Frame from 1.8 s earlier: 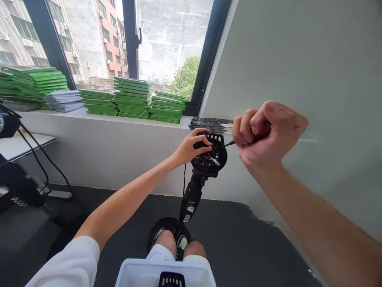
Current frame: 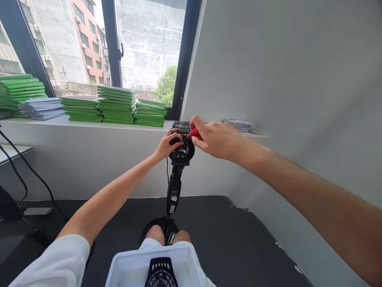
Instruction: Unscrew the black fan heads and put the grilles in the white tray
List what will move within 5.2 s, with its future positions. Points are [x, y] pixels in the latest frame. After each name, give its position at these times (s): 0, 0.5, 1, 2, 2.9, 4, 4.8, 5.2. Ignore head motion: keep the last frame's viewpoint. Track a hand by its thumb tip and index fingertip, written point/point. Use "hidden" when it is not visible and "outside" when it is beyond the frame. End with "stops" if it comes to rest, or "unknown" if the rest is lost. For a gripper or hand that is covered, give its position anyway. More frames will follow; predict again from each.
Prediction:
red-handled screwdriver: [194, 133] [198, 129] [194, 130] [194, 135] [200, 142] [199, 144] [199, 136] [198, 133]
right hand: [192, 134]/[194, 128] [193, 128]/[201, 127] [190, 131]/[197, 126] [189, 132]/[195, 131] [198, 141]/[203, 144] [197, 145]/[205, 143] [193, 133]/[204, 134] [193, 133]/[200, 130]

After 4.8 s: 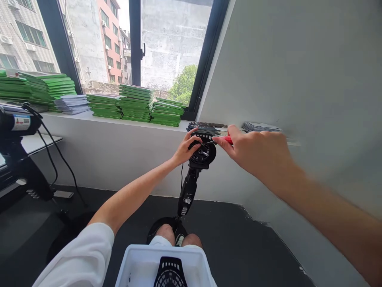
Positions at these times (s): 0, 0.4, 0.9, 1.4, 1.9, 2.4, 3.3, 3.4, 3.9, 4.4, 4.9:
red-handled screwdriver: [226, 140] [225, 137] [222, 136] [220, 138] [224, 134] [216, 138] [220, 138] stops
right hand: [220, 136]/[231, 138] [219, 137]/[227, 134] [218, 133]/[227, 134] [218, 138]/[223, 133] [220, 133]/[230, 135] [215, 140]/[221, 134] [216, 141]/[220, 133] [217, 136]/[226, 135] stops

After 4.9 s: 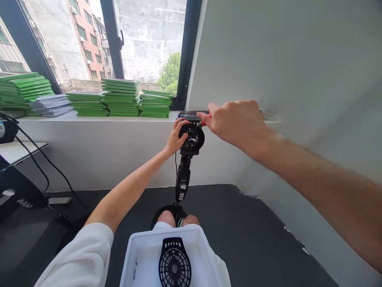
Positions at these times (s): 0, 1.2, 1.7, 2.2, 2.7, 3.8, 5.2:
left hand: [186, 131]/[190, 123] [189, 129]/[191, 129] [187, 130]/[191, 129] [186, 130]/[191, 127] [186, 131]/[191, 129] [190, 123]/[193, 119] [191, 125]/[194, 123]
right hand: [203, 116]/[211, 116] [202, 123]/[209, 118] [201, 119]/[211, 117] [201, 120]/[208, 120] [202, 127]/[205, 120] [203, 124]/[214, 125] unknown

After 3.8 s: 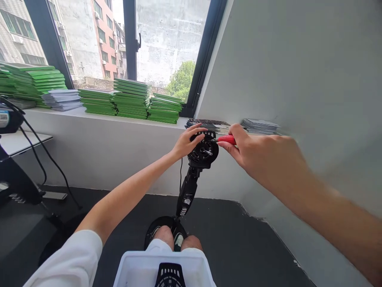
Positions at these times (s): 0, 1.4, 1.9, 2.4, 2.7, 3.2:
red-handled screwdriver: [226, 140] hidden hidden outside outside outside
left hand: [202, 136]/[206, 131] [203, 139]/[206, 137] [175, 165]/[174, 151] [153, 256]/[155, 256] outside/[130, 286] outside

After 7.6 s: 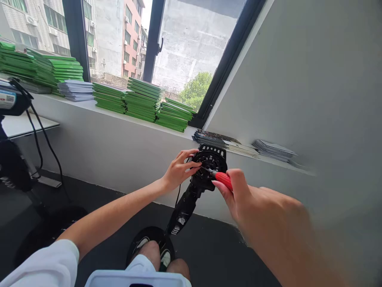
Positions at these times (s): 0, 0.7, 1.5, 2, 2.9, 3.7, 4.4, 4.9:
red-handled screwdriver: [221, 179] [227, 179] [223, 180] [222, 176] [223, 171] [219, 169] [221, 167] [222, 175]
left hand: [198, 167]/[202, 167] [198, 169]/[200, 166] [198, 170]/[201, 165] [198, 167]/[201, 165] [196, 168]/[202, 165] [196, 167]/[198, 164] [195, 167]/[198, 157] [199, 160]/[200, 145]
right hand: [220, 179]/[233, 186] [222, 176]/[231, 177] [219, 177]/[226, 175] [217, 173]/[229, 174] [221, 171]/[230, 169] [215, 171]/[225, 167] [216, 165]/[229, 167] [218, 174]/[226, 171]

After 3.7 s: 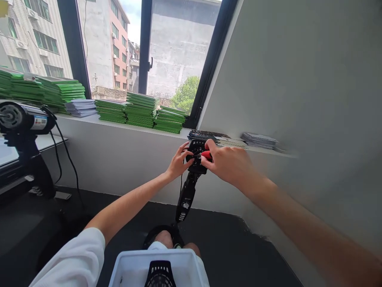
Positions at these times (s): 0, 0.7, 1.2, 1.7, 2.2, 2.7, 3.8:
red-handled screwdriver: [205, 155] [206, 152] [208, 158] [209, 158] [212, 155] [207, 154] [203, 162]
left hand: [192, 159]/[193, 156] [191, 158]/[192, 151] [193, 152]/[192, 141] [192, 154]/[192, 142] [191, 155]/[190, 142] stops
right hand: [203, 156]/[209, 153] [203, 152]/[212, 152] [205, 157]/[210, 156] [203, 157]/[212, 156] [206, 154]/[216, 155] [204, 153]/[214, 153] [202, 163]/[207, 166]

